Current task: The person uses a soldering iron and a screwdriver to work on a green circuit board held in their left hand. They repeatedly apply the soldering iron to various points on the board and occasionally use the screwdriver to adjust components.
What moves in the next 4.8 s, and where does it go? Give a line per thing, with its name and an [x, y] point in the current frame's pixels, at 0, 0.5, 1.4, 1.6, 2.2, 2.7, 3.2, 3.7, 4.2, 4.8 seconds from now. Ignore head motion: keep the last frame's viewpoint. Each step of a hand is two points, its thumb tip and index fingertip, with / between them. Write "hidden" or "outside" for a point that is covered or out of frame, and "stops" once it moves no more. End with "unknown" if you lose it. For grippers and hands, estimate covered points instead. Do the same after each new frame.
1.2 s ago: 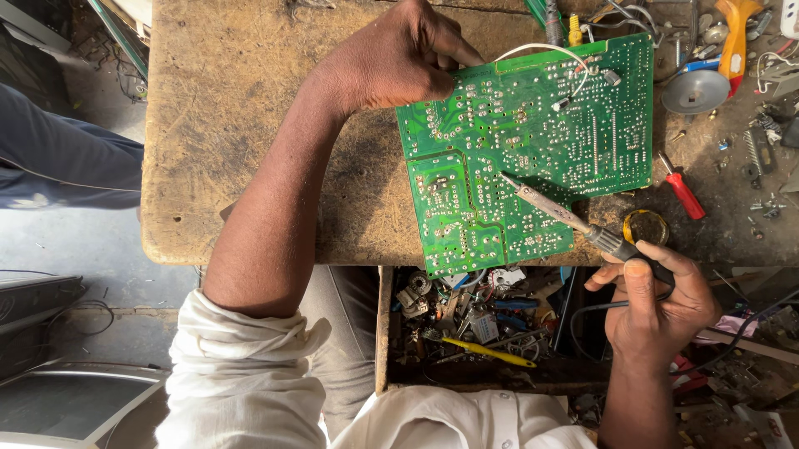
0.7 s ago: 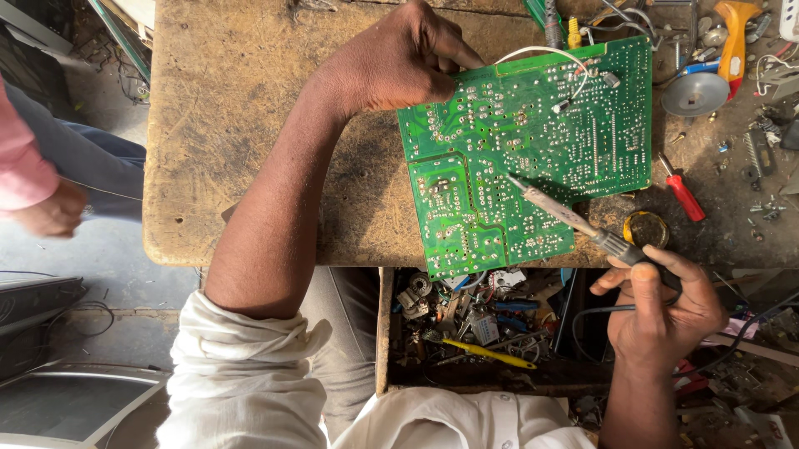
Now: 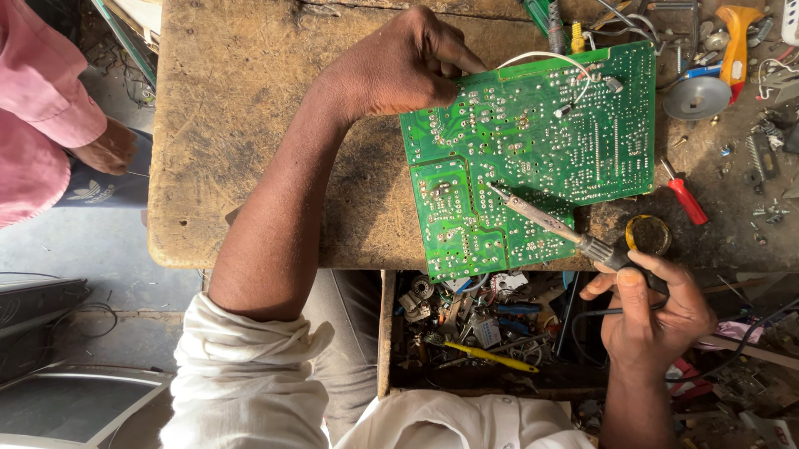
green circuit board: [528, 158] [529, 159] [532, 153] [533, 154] [529, 151] [528, 154] [528, 154] [501, 164] [528, 158] [521, 152]
soldering iron: [587, 243] [587, 243] [591, 223] [592, 226] [618, 234] [604, 247] [602, 244] [689, 283] [652, 269] [600, 248]
left hand: [460, 103]/[486, 75] [460, 106]/[486, 76] [456, 93]/[486, 74] [460, 99]/[487, 71] [457, 100]/[485, 73] [456, 101]/[488, 71] [456, 101]/[489, 71] [426, 106]/[455, 90] [452, 98]/[487, 76] [451, 98]/[483, 69]
right hand: [627, 272]/[627, 262] [627, 271]/[625, 261] [638, 244]/[632, 235] [639, 244]/[632, 233] [663, 257]/[656, 254] [649, 271]/[643, 263] [647, 270]/[641, 261] [788, 301]/[787, 295] [705, 301]/[698, 294] [645, 275]/[640, 263]

